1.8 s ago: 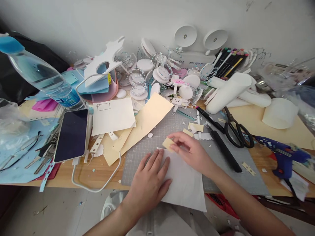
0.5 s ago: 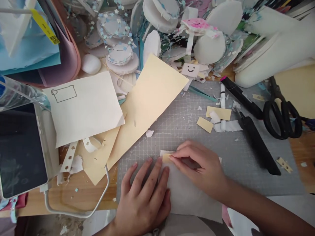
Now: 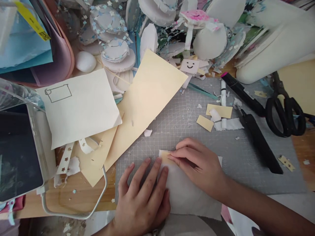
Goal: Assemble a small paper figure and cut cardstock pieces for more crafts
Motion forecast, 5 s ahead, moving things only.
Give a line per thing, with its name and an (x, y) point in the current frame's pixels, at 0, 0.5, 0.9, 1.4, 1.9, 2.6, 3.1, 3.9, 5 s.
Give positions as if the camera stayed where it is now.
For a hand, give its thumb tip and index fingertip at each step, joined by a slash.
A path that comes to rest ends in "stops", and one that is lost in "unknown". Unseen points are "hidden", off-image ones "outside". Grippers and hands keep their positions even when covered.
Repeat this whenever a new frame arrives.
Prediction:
white tissue paper sheet: (190, 190) (190, 190) (190, 190) (190, 190) (193, 198) (176, 195) (175, 195) (171, 187) (159, 185)
small yellow cardstock rectangle: (166, 158) (166, 158) (167, 158) (166, 157) (173, 165) (179, 163) (175, 165) (174, 155) (172, 156)
left hand: (166, 185)/(168, 170) (165, 186)/(168, 170) (166, 186)/(168, 170) (167, 188)/(170, 171) (178, 198)/(180, 175) (172, 196)/(178, 176) (170, 205)/(178, 183) (173, 187)/(180, 163) unknown
right hand: (173, 153)/(172, 162) (172, 153)/(173, 163) (174, 154)/(176, 165) (173, 153)/(175, 165) (187, 168)/(177, 165) (187, 214)/(182, 188) (191, 195)/(180, 176) (186, 184)/(173, 164) (186, 186)/(173, 169)

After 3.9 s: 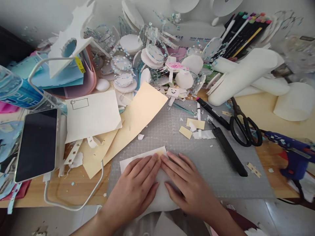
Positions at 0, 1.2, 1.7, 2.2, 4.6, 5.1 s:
white tissue paper sheet: (157, 184) (147, 183) (156, 188) (153, 189) (160, 187) (164, 189)
small yellow cardstock rectangle: (160, 155) (159, 157) (160, 158) (157, 161) (164, 159) (165, 158)
black utility knife: (229, 151) (229, 151) (229, 151) (229, 151) hidden (273, 191)
right hand: (168, 181)/(159, 162) (169, 183)/(158, 166) (170, 183)/(158, 167) (167, 191)/(156, 172) unknown

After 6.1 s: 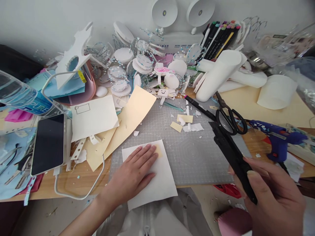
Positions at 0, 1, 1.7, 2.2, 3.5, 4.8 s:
white tissue paper sheet: (157, 177) (157, 177) (161, 177) (159, 178) (168, 176) (165, 177)
black utility knife: (234, 161) (229, 160) (230, 157) (246, 169) (229, 132) (214, 140)
left hand: (154, 173)/(159, 155) (154, 173)/(159, 154) (158, 173)/(160, 154) (153, 176)/(159, 160) (157, 180)/(158, 161) (151, 189)/(158, 176)
right hand: (247, 172)/(245, 162) (237, 169)/(233, 152) (239, 165)/(241, 153) (261, 175)/(250, 155) (231, 150)/(239, 132) (195, 156)/(185, 151)

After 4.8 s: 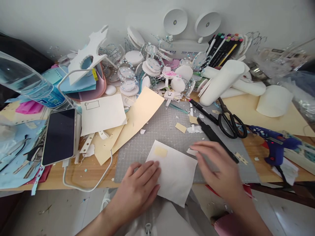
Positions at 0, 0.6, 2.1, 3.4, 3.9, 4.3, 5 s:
white tissue paper sheet: (171, 172) (159, 177) (148, 167) (152, 168) (152, 168) (152, 168) (156, 164)
left hand: (157, 183)/(164, 172) (147, 161)/(147, 143) (155, 142)/(158, 147) (157, 145)/(159, 149) (155, 146)/(157, 151) (155, 145)/(157, 150) (158, 146)/(158, 151)
right hand: (200, 154)/(191, 148) (158, 150)/(167, 155) (160, 144)/(161, 145) (162, 145)/(164, 147) (161, 143)/(162, 147) (161, 145)/(162, 149) (162, 144)/(160, 142)

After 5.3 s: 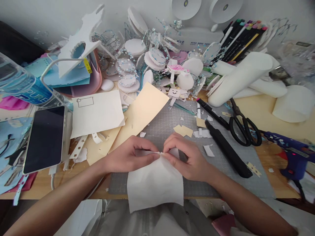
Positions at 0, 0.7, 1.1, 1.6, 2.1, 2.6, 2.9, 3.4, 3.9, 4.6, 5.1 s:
white tissue paper sheet: (156, 181) (148, 182) (154, 179) (160, 177) (160, 177) (160, 176) (160, 176) (151, 178) (146, 179) (143, 179) (147, 178)
left hand: (159, 156)/(159, 164) (160, 156)/(162, 161) (159, 153)/(159, 159) (156, 163)/(158, 144) (154, 162)/(159, 142) (155, 162)/(159, 142) (157, 163)/(156, 141) (156, 155)/(153, 155) (156, 153)/(152, 159) (158, 152)/(148, 160) (157, 155)/(153, 160)
right hand: (165, 153)/(167, 158) (162, 158)/(165, 161) (165, 155)/(165, 159) (162, 145)/(159, 146) (164, 145)/(164, 151) (166, 151)/(163, 152) (163, 146)/(163, 146) (162, 152)/(163, 153) (160, 156)/(162, 157) (161, 155)/(162, 162) (160, 156)/(161, 156)

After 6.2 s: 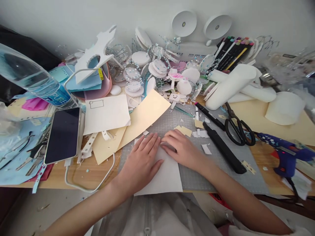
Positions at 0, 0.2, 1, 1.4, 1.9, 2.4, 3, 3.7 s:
right hand: (163, 145)/(163, 147) (163, 145)/(165, 150) (167, 155)/(162, 151) (167, 155)/(161, 151) (168, 156)/(161, 151) (170, 154)/(165, 147) (163, 147)/(162, 148) (163, 147)/(162, 149)

